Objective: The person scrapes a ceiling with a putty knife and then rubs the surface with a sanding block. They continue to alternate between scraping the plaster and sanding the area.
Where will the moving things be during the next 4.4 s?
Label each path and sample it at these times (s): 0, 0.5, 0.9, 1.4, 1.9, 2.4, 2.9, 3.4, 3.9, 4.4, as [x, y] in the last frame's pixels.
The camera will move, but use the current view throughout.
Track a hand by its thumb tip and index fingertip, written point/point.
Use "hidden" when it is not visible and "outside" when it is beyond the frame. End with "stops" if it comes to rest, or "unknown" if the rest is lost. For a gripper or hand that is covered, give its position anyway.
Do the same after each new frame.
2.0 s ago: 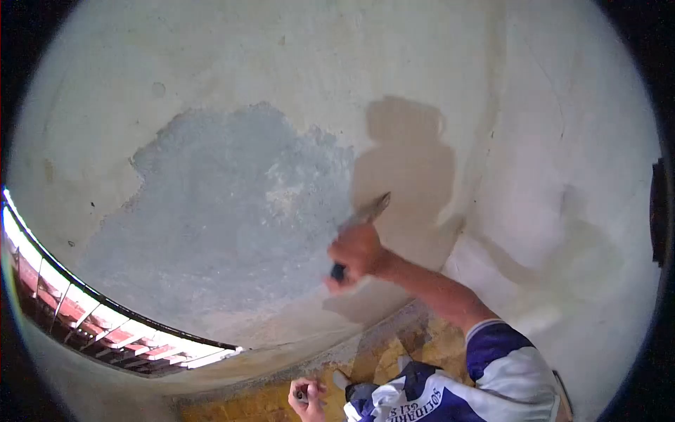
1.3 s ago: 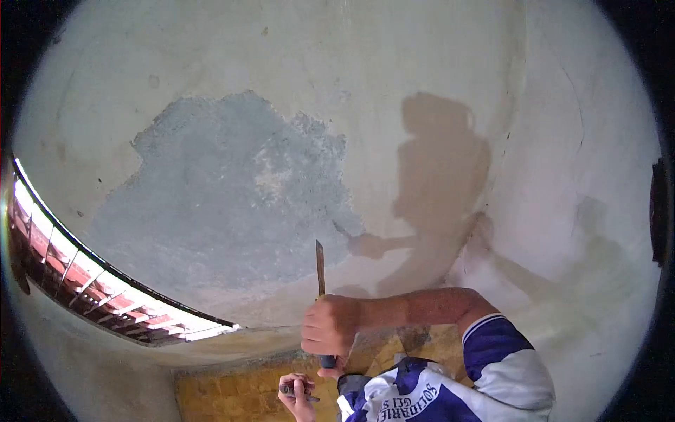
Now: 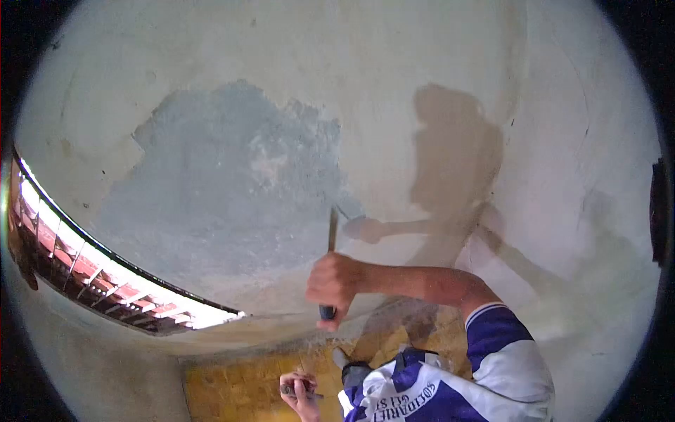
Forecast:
putty knife with black and yellow handle: [330, 260] [340, 243] [351, 217] [320, 268] [317, 275] [324, 243] [336, 240] [338, 257] [344, 272] [357, 224]
small grey sanding block: [298, 391] [290, 380] [249, 353] [226, 235] [231, 236] stops
left hand: [300, 377]/[297, 377] [292, 370]/[290, 370] [258, 336]/[252, 336] [223, 224]/[223, 224] [227, 221]/[229, 221] stops
right hand: [323, 325]/[330, 299] [322, 302]/[332, 276] [318, 303]/[325, 275] [314, 339]/[316, 308] [311, 333]/[316, 308] [306, 306]/[315, 282] [323, 302]/[330, 276] [326, 275]/[341, 254] [334, 326]/[341, 298] [328, 288]/[340, 264]

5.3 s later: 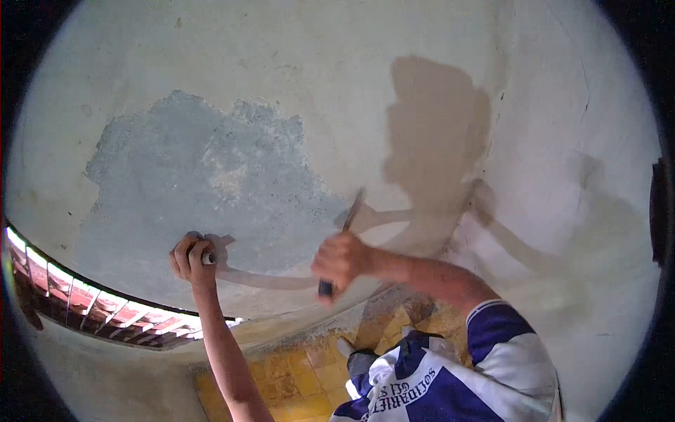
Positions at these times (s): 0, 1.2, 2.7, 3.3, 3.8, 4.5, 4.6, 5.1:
putty knife with black and yellow handle: [343, 238] [444, 300] [312, 243] [313, 245] [322, 290] [323, 254] [322, 297] [317, 265]
small grey sanding block: [208, 253] [301, 189] [339, 346] [332, 369] [335, 367] stops
left hand: [200, 239]/[202, 244] [297, 207]/[303, 198] [345, 345]/[340, 340] [332, 368]/[331, 363] [337, 366]/[336, 364] stops
right hand: [317, 293]/[332, 269] [432, 302]/[437, 306] [292, 292]/[297, 283] [292, 290]/[299, 284] [316, 328]/[327, 321] [316, 301]/[317, 293] [321, 333]/[320, 326] [303, 321]/[311, 310]

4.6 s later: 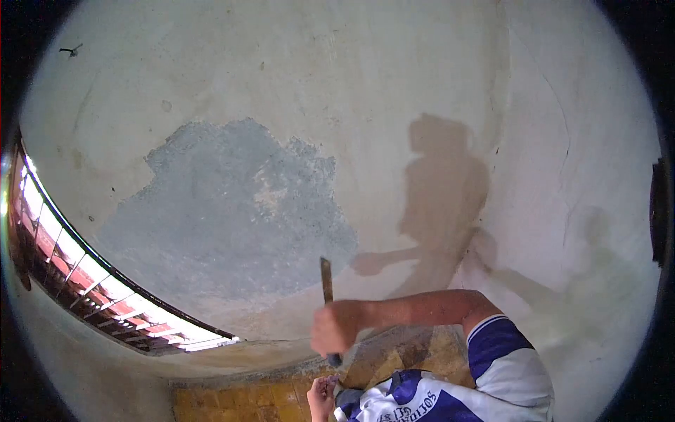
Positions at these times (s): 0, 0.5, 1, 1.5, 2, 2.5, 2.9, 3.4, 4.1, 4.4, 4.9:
putty knife with black and yellow handle: [330, 309] [331, 279] [331, 261] [326, 276] [316, 305] [315, 278] [316, 246] [311, 275] [330, 256] stops
right hand: [325, 342]/[326, 334] [312, 327]/[322, 317] [299, 289]/[324, 289] [299, 303]/[318, 300] [302, 311]/[311, 306] [295, 317]/[307, 313] [289, 280]/[299, 278] [288, 314]/[299, 313] [310, 295]/[319, 287] [306, 293]/[317, 286] [302, 287]/[317, 286]

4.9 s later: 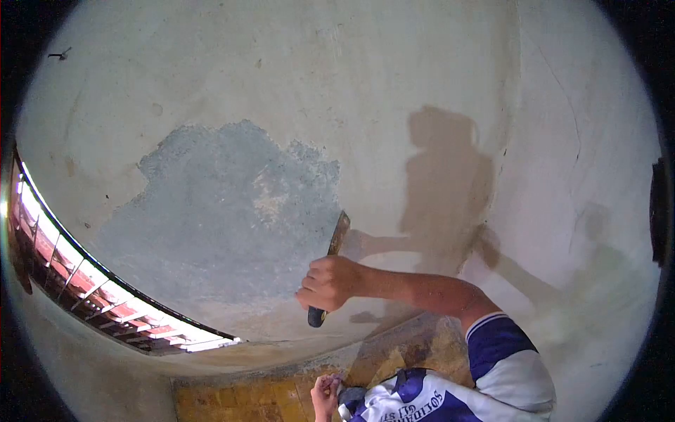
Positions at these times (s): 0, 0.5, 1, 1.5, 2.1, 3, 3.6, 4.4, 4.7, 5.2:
putty knife with black and yellow handle: [330, 264] [328, 258] [320, 272] [359, 263] [397, 297] [299, 286] [257, 282] [270, 223] [273, 230] [292, 241]
small grey sanding block: [334, 386] [335, 387] [333, 389] [329, 384] [312, 351] [220, 318] [229, 317] [244, 325] stops
left hand: [336, 381]/[332, 380] [337, 384]/[332, 383] [333, 384]/[329, 383] [329, 380]/[327, 376] [317, 353]/[314, 353] [227, 316]/[218, 315] [235, 321]/[224, 315] [249, 327]/[238, 324] [247, 327]/[235, 323] [244, 325]/[233, 322]
right hand: [303, 296]/[319, 295] [307, 295]/[315, 289] [295, 297]/[306, 292] [332, 288]/[345, 280] [416, 319]/[428, 302] [300, 324]/[324, 311] [222, 348]/[239, 316] [254, 319]/[262, 280] [249, 302]/[259, 278] [262, 309]/[273, 289]

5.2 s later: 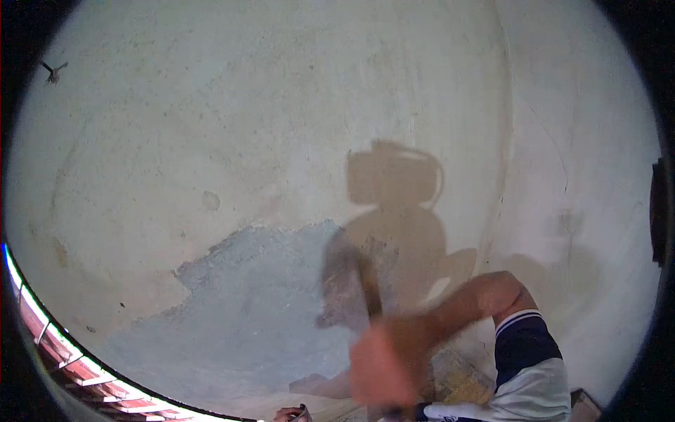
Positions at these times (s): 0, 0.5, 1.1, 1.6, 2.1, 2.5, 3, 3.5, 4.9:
putty knife with black and yellow handle: [379, 331] [387, 285] [371, 351] [360, 368] [340, 389] [342, 330] [351, 283] [359, 381] [356, 354]
small grey sanding block: [301, 414] [312, 409] outside outside outside outside outside outside outside
left hand: [302, 415]/[289, 414] [320, 410]/[305, 410] outside outside outside outside outside outside outside
right hand: [365, 401]/[373, 380] [371, 360]/[384, 339] [377, 402]/[375, 390] outside/[357, 415] outside [315, 378]/[325, 376] [324, 349]/[331, 345] [351, 415]/[356, 416] [358, 370]/[361, 365]

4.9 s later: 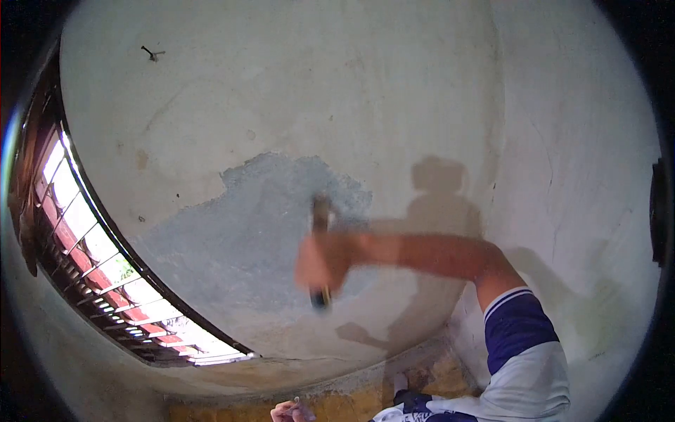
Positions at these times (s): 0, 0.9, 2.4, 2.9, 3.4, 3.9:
putty knife with black and yellow handle: [320, 249] [319, 217] [439, 348] [448, 337] [450, 328] [432, 342]
small grey sanding block: [302, 409] [300, 406] [324, 357] [357, 207] [342, 185] [380, 331]
left hand: [295, 411]/[290, 407] [293, 407]/[289, 403] [328, 354]/[321, 353] [358, 224]/[357, 199] [348, 196]/[349, 175] [377, 343]/[381, 332]
right hand: [320, 265]/[320, 257] [303, 253]/[304, 247] [429, 352]/[441, 353] [442, 339]/[446, 336] [444, 328]/[448, 325] [444, 341]/[441, 339]

